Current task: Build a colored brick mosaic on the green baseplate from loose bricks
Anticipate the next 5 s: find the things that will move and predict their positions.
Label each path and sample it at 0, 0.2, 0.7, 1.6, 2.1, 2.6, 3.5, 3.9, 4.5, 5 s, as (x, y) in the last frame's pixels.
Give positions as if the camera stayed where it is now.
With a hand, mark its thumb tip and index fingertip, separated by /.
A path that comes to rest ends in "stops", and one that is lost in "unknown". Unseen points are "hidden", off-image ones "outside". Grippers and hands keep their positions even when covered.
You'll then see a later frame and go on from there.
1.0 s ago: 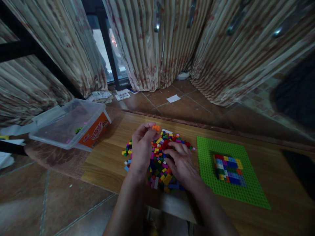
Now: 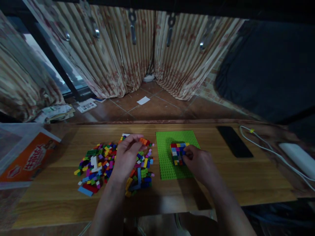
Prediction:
small orange brick: (143, 141) (142, 140) (136, 141) (135, 141) (135, 141) (135, 141) (139, 142) (154, 146) (187, 152) (187, 152)
left hand: (143, 141)/(144, 138) (142, 141)/(143, 138) (138, 141)/(140, 137) (138, 142)/(140, 137) (138, 142)/(140, 137) (138, 142)/(140, 137) (141, 143)/(142, 138) (155, 148)/(156, 144) (175, 155)/(176, 152) (172, 155)/(174, 153)
right hand: (186, 156)/(182, 153) (186, 155)/(181, 153) (186, 156)/(182, 153) (181, 154)/(179, 149) (183, 154)/(181, 149) (184, 150)/(184, 148) (181, 151)/(181, 154) (189, 146)/(188, 148) (189, 155)/(185, 153) (188, 154)/(183, 152)

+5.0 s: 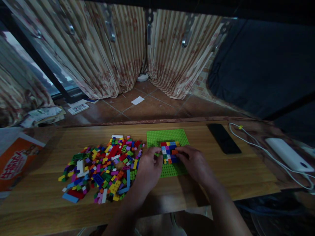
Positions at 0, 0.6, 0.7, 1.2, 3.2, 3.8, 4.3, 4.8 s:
left hand: (162, 155)/(163, 153) (162, 159)/(166, 155) (162, 159)/(166, 155) (162, 161)/(166, 154) (188, 184)/(193, 175) (191, 182)/(197, 171) (194, 183)/(197, 173) (194, 184)/(197, 174)
right hand: (178, 153)/(173, 151) (175, 152)/(171, 154) (175, 153)/(171, 154) (174, 151)/(171, 153) (129, 191)/(124, 180) (116, 198)/(109, 188) (117, 196)/(109, 193) (114, 199)/(106, 201)

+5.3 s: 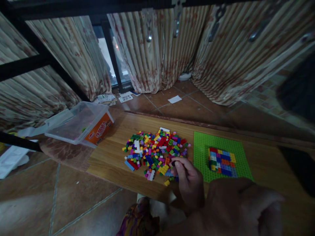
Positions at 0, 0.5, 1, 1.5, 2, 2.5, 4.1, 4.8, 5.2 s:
small black brick: (174, 163) (222, 154) (246, 160) (239, 160) (237, 159) (235, 159) hidden hidden hidden
left hand: (279, 210)/(284, 205) (288, 222)/(302, 223) (228, 182)/(228, 169) (224, 180)/(219, 164) (224, 180)/(219, 164) (223, 181)/(219, 164) (219, 165)/(232, 158) (194, 155)/(205, 148) (197, 155)/(207, 150)
right hand: (176, 163)/(170, 162) (221, 155)/(218, 150) (244, 161)/(239, 159) (237, 163)/(232, 161) (240, 163)/(231, 161) (234, 159)/(232, 162) unknown

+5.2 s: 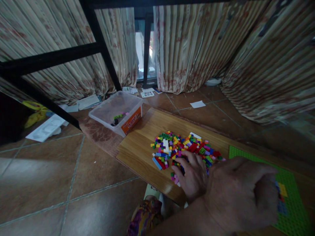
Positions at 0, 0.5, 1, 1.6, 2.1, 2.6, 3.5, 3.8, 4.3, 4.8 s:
small black brick: hidden hidden hidden (252, 157) (252, 160) (245, 158) outside (295, 195) (289, 192) (286, 192)
left hand: (272, 178)/(284, 175) (267, 178)/(286, 177) (235, 153)/(233, 145) (252, 160)/(251, 162) (251, 156)/(248, 164) (258, 158)/(247, 163) (277, 184)/(263, 179) (274, 192)/(254, 175) (277, 197)/(266, 185) (276, 199)/(263, 179)
right hand: (175, 164)/(175, 161) (180, 160)/(177, 161) unknown

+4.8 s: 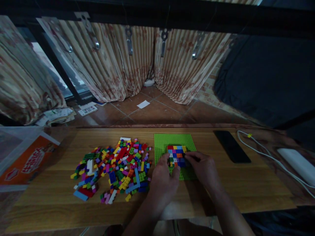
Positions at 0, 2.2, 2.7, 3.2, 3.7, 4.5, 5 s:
small blue brick: hidden hidden hidden (163, 157) (190, 154) (193, 151) (187, 154)
left hand: (177, 165)/(172, 154) (191, 189)/(199, 175) (190, 187)/(200, 179) (181, 179)/(191, 171) (174, 170)/(170, 155) (178, 173)/(173, 157) (178, 174)/(173, 156)

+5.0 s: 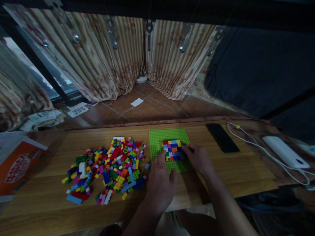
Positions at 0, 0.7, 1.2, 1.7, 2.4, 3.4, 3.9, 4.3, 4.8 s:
long light blue brick: (128, 187) (128, 187) (128, 187) (128, 187) (128, 187) (129, 186) (160, 161) (184, 142) (182, 149)
left hand: (172, 169)/(167, 152) (173, 167)/(169, 152) (191, 183)/(195, 172) (189, 187)/(194, 178) (187, 186)/(193, 176) (183, 183)/(189, 176) (153, 159)/(156, 153) (160, 161)/(160, 153) (167, 164)/(166, 155)

